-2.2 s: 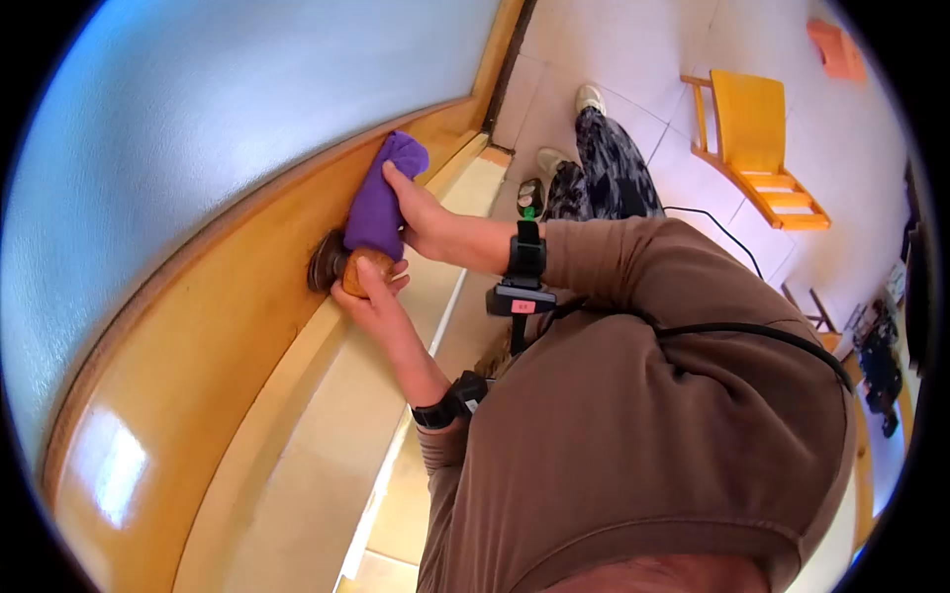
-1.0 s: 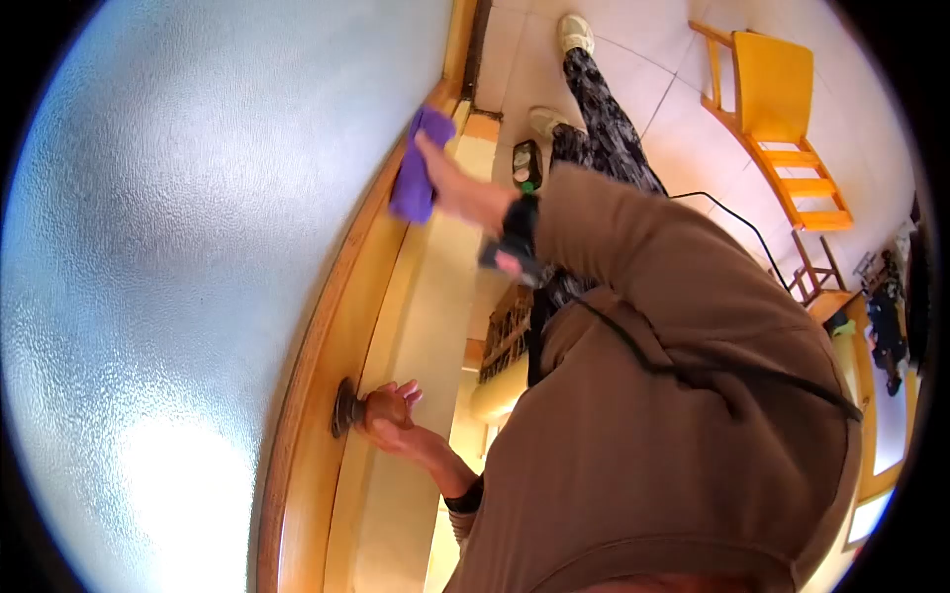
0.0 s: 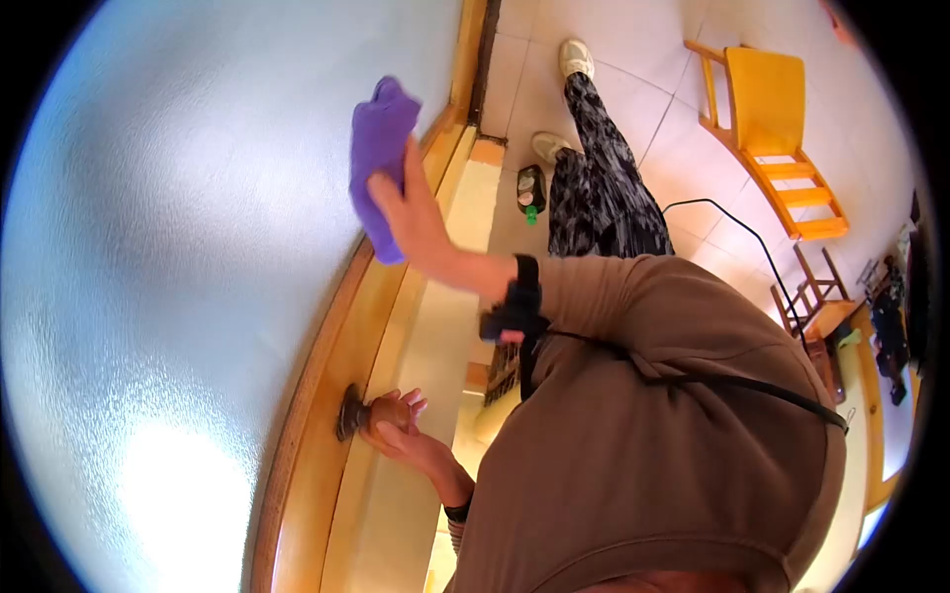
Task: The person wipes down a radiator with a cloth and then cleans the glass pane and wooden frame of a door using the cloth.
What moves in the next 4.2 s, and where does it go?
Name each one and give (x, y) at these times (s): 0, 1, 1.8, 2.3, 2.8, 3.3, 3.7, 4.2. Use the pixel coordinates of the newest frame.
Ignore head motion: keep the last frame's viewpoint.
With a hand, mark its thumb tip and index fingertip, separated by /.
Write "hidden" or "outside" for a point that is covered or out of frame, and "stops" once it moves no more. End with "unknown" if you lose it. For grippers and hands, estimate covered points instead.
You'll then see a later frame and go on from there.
purple cloth: (380, 160) outside outside hidden hidden hidden hidden hidden
left hand: (374, 419)/(374, 403) (373, 419)/(364, 409) (374, 411)/(357, 407) (367, 421)/(354, 403) (367, 405)/(359, 395) (366, 393)/(361, 387) (363, 400)/(364, 398) (365, 398)/(365, 400)
right hand: (374, 178)/(399, 124) outside unknown

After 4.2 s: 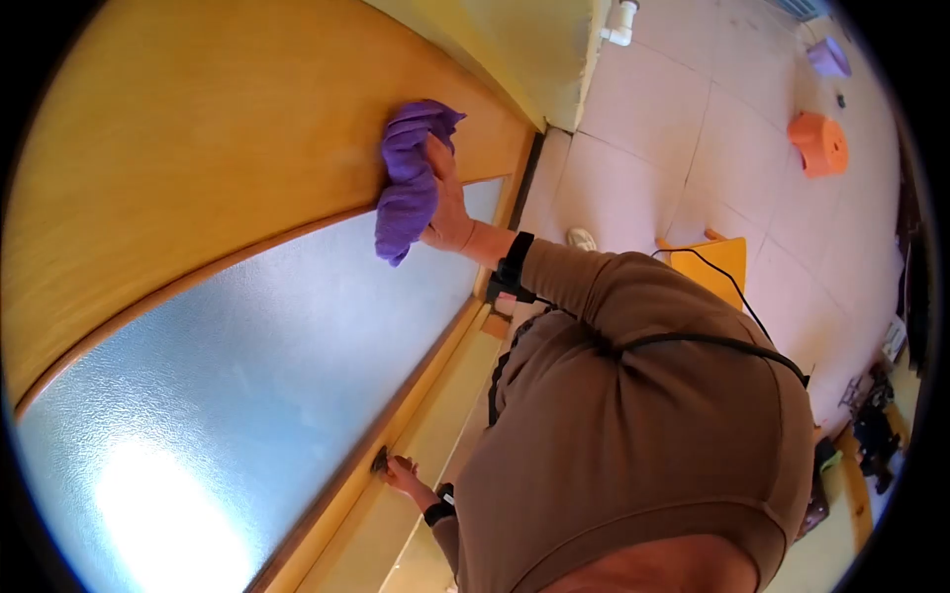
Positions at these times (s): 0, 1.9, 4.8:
purple cloth: (411, 175) (466, 187) hidden
right hand: (395, 216)/(402, 160) (426, 131)/(428, 97) unknown

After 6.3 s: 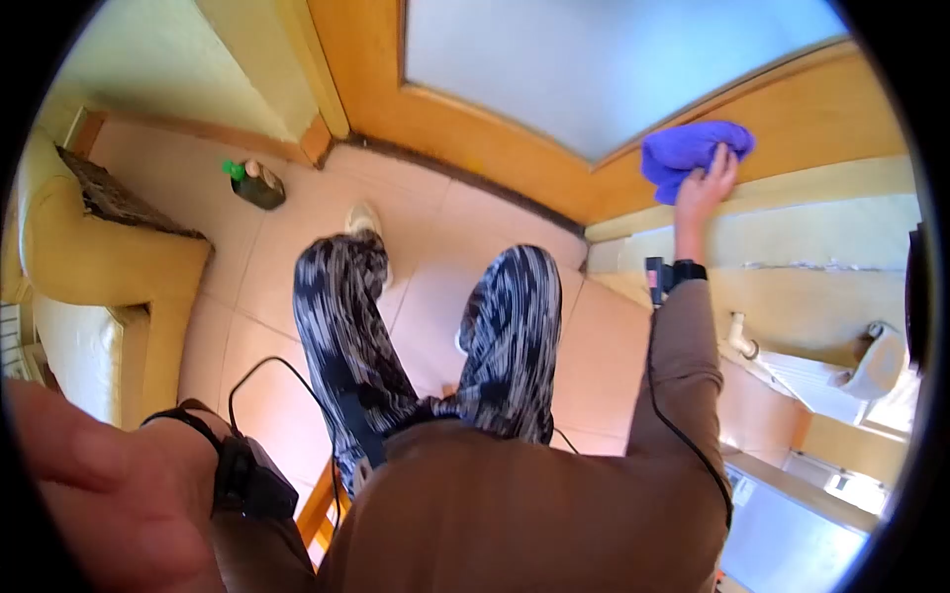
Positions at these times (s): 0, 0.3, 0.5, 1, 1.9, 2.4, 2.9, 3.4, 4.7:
purple cloth: (692, 154) (775, 141) (786, 146) (784, 140) (652, 185) (599, 207) (548, 196) (599, 172) (328, 54)
left hand: (227, 326)/(192, 242) (188, 384)/(158, 328) (190, 380)/(163, 328) (198, 348)/(179, 303) (206, 254)/(185, 197) (339, 270)/(316, 244) (343, 268)/(323, 244) (339, 259)/(326, 218) (402, 221)/(400, 216)
right hand: (703, 170)/(722, 143) (790, 157)/(811, 131) (802, 158)/(826, 139) (783, 144)/(820, 135) (653, 169)/(677, 183) (604, 195)/(603, 195) (560, 183)/(551, 177) (605, 173)/(598, 166) (348, 64)/(321, 52)

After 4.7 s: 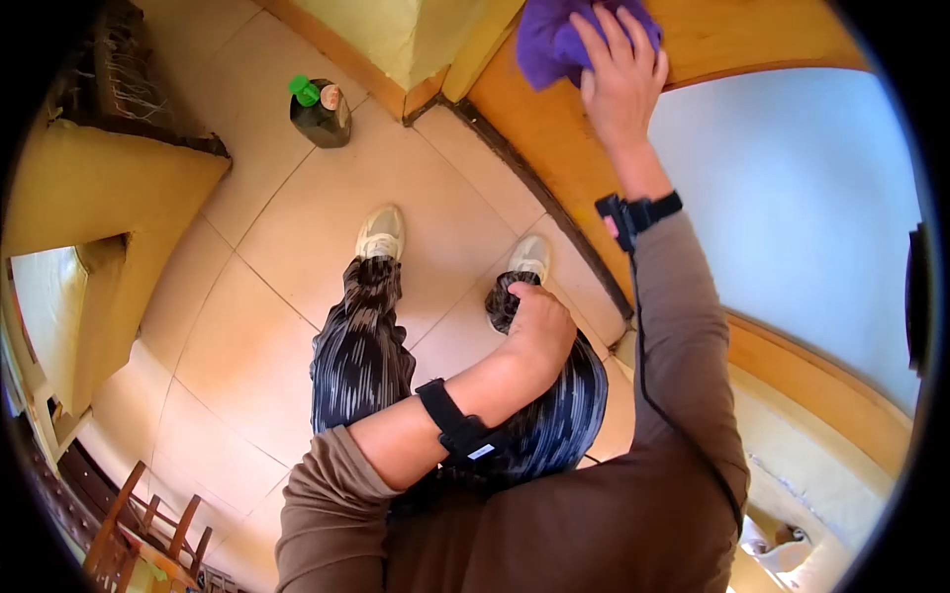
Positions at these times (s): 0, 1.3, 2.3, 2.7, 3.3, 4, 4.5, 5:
purple cloth: (572, 37) (609, 247) hidden (839, 317) (856, 285) (823, 275) (793, 267) hidden
left hand: (544, 328)/(539, 312) (529, 337)/(525, 330) (465, 404)/(470, 379) (427, 409)/(426, 397) (420, 397)/(423, 388) (422, 389)/(427, 379) unknown
right hand: (585, 71)/(570, 30) (601, 250)/(601, 243) unknown

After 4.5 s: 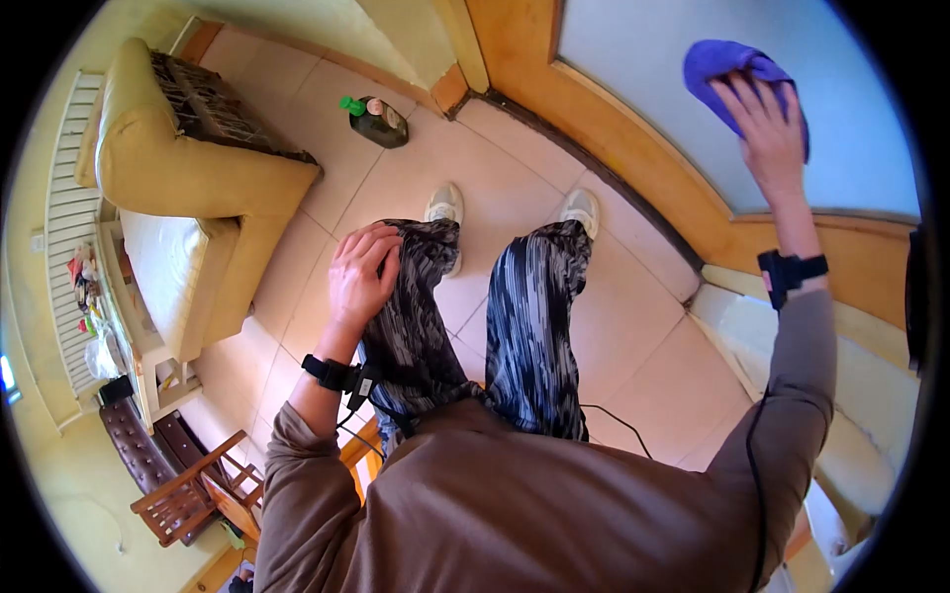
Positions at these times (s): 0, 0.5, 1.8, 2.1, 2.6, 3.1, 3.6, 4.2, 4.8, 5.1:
purple cloth: (742, 89) hidden outside (707, 25) hidden (857, 163) hidden (753, 237) (580, 298) (540, 269)

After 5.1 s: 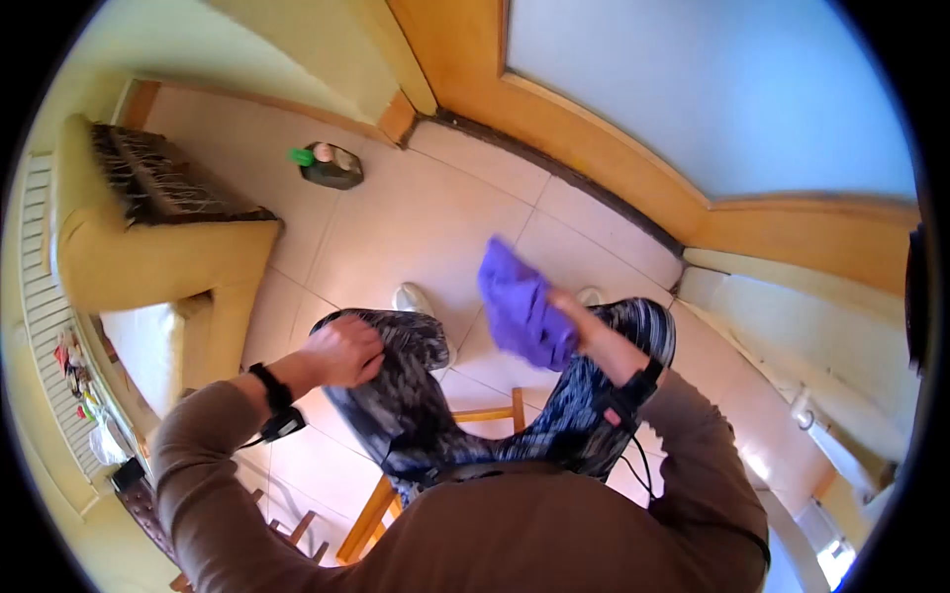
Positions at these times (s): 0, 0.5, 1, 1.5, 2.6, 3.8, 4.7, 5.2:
purple cloth: (522, 305) (502, 291) (621, 372) hidden hidden hidden hidden hidden
left hand: (378, 359)/(367, 352) (386, 340)/(376, 335) (352, 340)/(356, 255) unknown
right hand: (534, 287)/(512, 289) (512, 275)/(491, 286) (641, 344)/(609, 328) unknown

